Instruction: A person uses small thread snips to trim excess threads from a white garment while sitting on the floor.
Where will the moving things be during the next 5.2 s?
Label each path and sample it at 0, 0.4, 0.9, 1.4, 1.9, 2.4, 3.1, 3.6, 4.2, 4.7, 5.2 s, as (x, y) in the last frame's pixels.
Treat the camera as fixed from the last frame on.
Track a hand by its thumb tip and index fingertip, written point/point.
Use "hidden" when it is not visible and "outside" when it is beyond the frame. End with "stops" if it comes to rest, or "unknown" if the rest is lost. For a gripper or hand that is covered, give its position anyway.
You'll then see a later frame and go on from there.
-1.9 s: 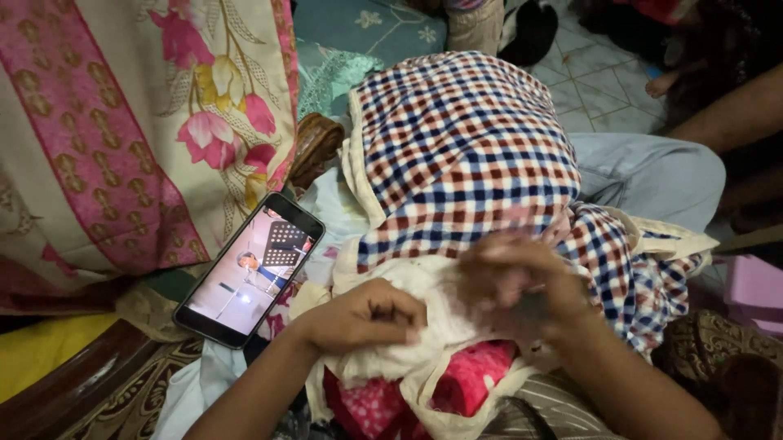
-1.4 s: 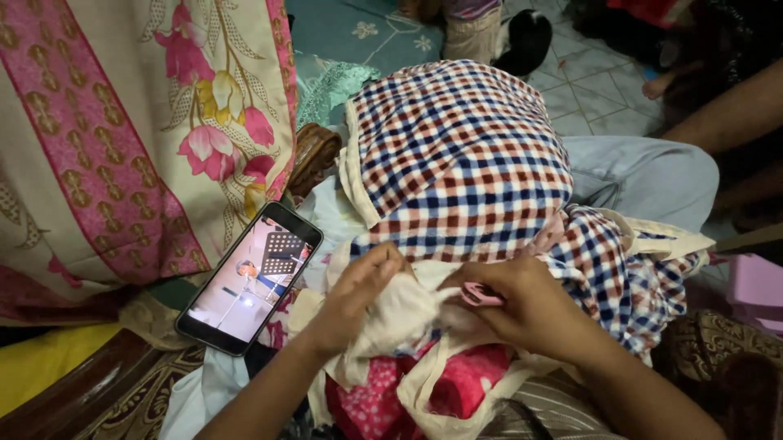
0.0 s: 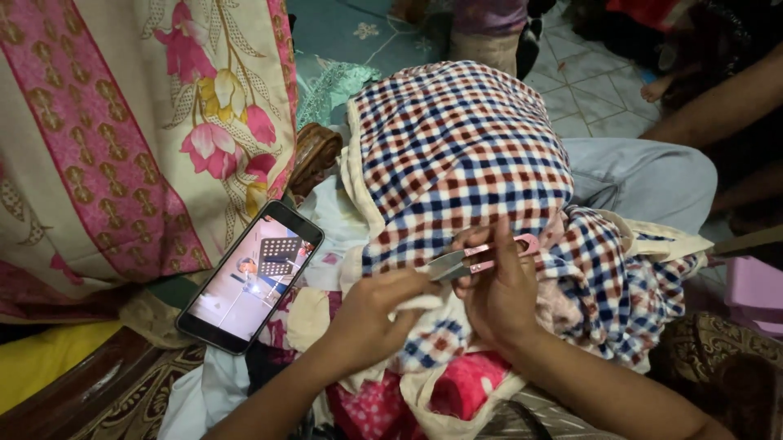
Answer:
pink thread snips: (482, 257) (477, 246) (498, 255) (484, 261) (479, 263) (475, 263) (482, 260) (478, 265) (473, 264) stops
left hand: (419, 307)/(442, 295) (430, 304)/(441, 310) (424, 300)/(438, 307) (431, 309)/(436, 317) (434, 315)/(437, 324) (429, 314)/(437, 328) (407, 320)/(429, 326) (409, 315)/(428, 326) (413, 317)/(422, 327) (411, 320)/(422, 327) (430, 325)/(420, 324)
right hand: (506, 223)/(471, 242) (494, 217)/(463, 233) (497, 215)/(487, 262) (453, 235)/(469, 264) (445, 239)/(466, 276) (438, 246)/(465, 281) (451, 236)/(467, 273) (445, 243)/(456, 278) (438, 246)/(452, 280) (443, 240)/(455, 277) (433, 251)/(456, 284)

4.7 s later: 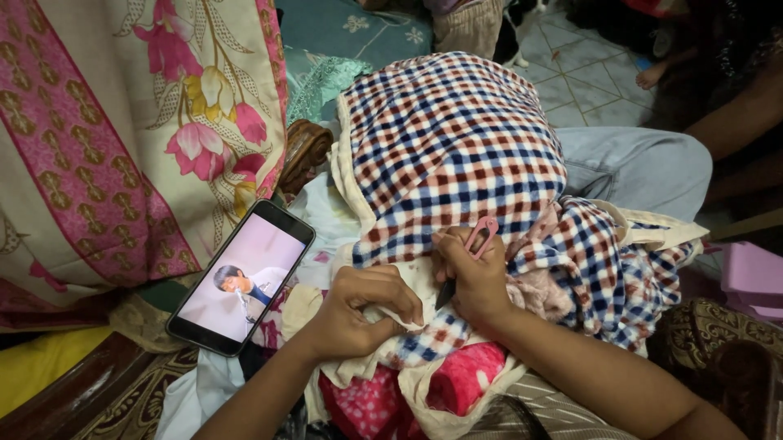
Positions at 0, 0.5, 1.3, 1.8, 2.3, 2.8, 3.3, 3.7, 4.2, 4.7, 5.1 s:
left hand: (404, 317)/(415, 324) (424, 322)/(412, 321) (417, 293)/(428, 289) (420, 291)/(426, 290) (429, 307)/(430, 309) (432, 308)/(429, 309) (433, 309)/(430, 311) (414, 329)/(428, 328) (410, 329)/(429, 326) (409, 326)/(429, 326) (404, 320)/(426, 324)
right hand: (435, 235)/(448, 273) (426, 247)/(449, 279) (460, 208)/(461, 248) (474, 203)/(464, 251) (451, 213)/(458, 263) (430, 231)/(449, 265) (425, 236)/(442, 271) (430, 235)/(452, 270) (424, 244)/(444, 280) (416, 251)/(437, 290) (418, 259)/(438, 293)

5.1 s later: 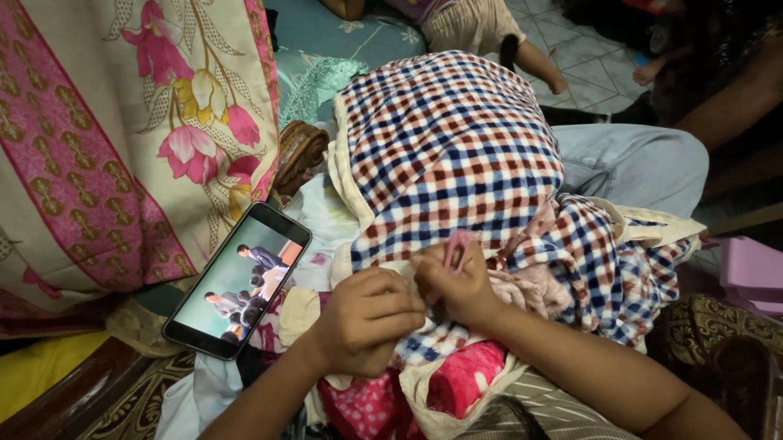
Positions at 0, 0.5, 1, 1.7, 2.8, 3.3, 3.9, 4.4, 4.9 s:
pink thread snips: (453, 263) (460, 262) (452, 258) (451, 252) (444, 257) (470, 258) (449, 257) stops
left hand: (402, 321)/(423, 324) (414, 317)/(429, 314) (415, 294)/(408, 299) (424, 305)/(410, 315) (428, 315)/(405, 319) (429, 328)/(407, 322) (421, 320)/(404, 326) (424, 326)/(404, 328) (422, 336)/(406, 333)
right hand: (415, 259)/(436, 293) (448, 212)/(454, 250) (446, 215)/(440, 259) (423, 222)/(435, 266) (405, 235)/(422, 281) (447, 221)/(459, 264) (417, 229)/(433, 270) (410, 232)/(424, 273) (412, 234)/(429, 276)

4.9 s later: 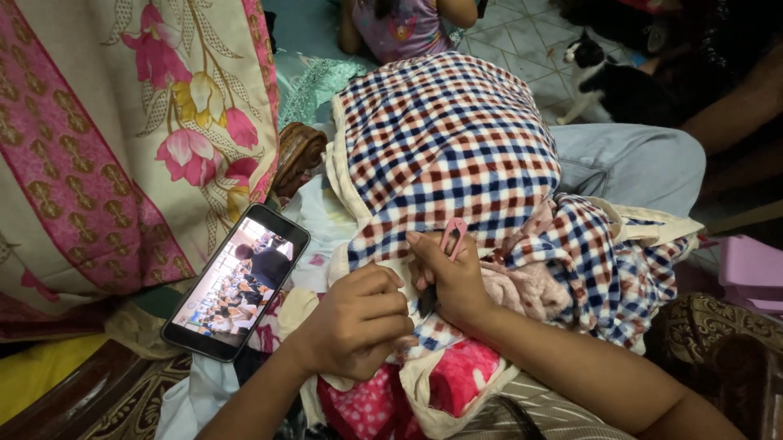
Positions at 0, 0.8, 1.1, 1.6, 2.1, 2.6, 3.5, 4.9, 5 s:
pink thread snips: (444, 259) (440, 263) (447, 267) (458, 262) (479, 251) (489, 241) (497, 243) (472, 270) (472, 270)
left hand: (420, 336)/(404, 333) (417, 338)/(404, 334) (393, 293)/(404, 285) (400, 306)/(421, 299) (401, 309)/(421, 309) (379, 311)/(401, 291) (424, 345)/(416, 351) (461, 394)/(473, 337) (464, 395)/(471, 335)
right hand: (409, 235)/(427, 276) (406, 243)/(420, 275) (420, 238)/(432, 275) (438, 229)/(445, 263) (469, 208)/(468, 251) (487, 208)/(475, 231) (507, 260)/(464, 225) (448, 274)/(435, 243) (448, 277)/(435, 243)

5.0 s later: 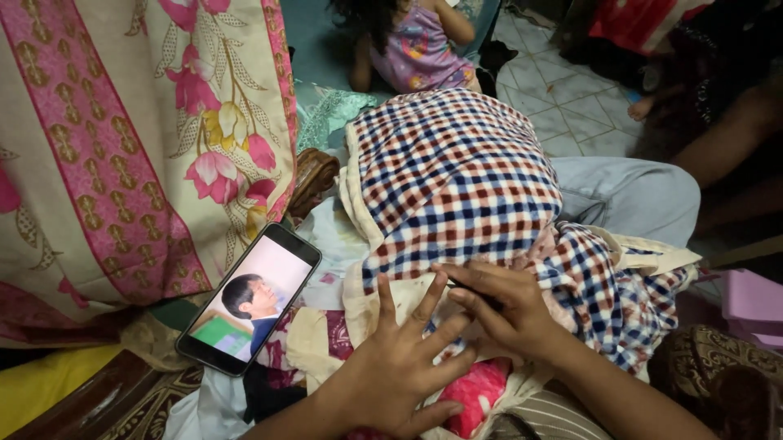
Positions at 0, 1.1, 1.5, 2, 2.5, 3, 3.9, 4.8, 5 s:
pink thread snips: (477, 290) (469, 299) (467, 298) (470, 303) (463, 298) (466, 301) (484, 294) (472, 285) (488, 285)
left hand: (469, 410)/(475, 353) (479, 412)/(474, 346) (477, 410)/(466, 346) (478, 412)/(475, 343) (476, 413)/(469, 349) (476, 412)/(468, 347) (443, 356)/(459, 340) (394, 320)/(390, 277) (394, 318)/(401, 290)

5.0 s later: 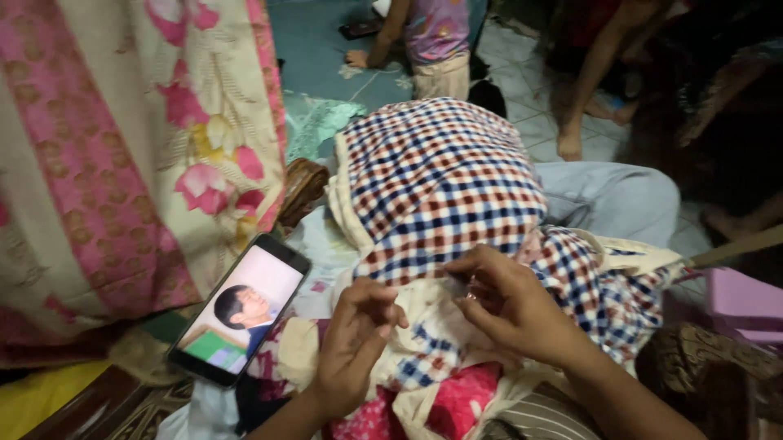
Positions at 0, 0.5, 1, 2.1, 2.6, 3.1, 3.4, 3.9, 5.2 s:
pink thread snips: (477, 288) (502, 306) (517, 295) (460, 280) (453, 275) (429, 294) (426, 309) (419, 316) (411, 322)
white garment with plaid patch: (418, 332) (434, 329) (430, 328) (408, 334) (393, 337) (382, 340) (381, 343) (378, 343) (376, 349)
left hand: (386, 323)/(392, 295) (406, 341)/(422, 324) (434, 351)/(435, 328) (401, 357)/(408, 339) (397, 361)/(390, 364) (406, 373)/(400, 377) (402, 373)/(400, 377) (407, 380)/(402, 381) (407, 383)/(406, 401)
right hand: (459, 296)/(443, 273) (503, 314)/(476, 299) (500, 310)/(500, 277) (450, 260)/(425, 276) (431, 248)/(429, 288) (389, 306)/(424, 316) (386, 323)/(428, 329) (383, 334)/(419, 337) (377, 339)/(412, 347)

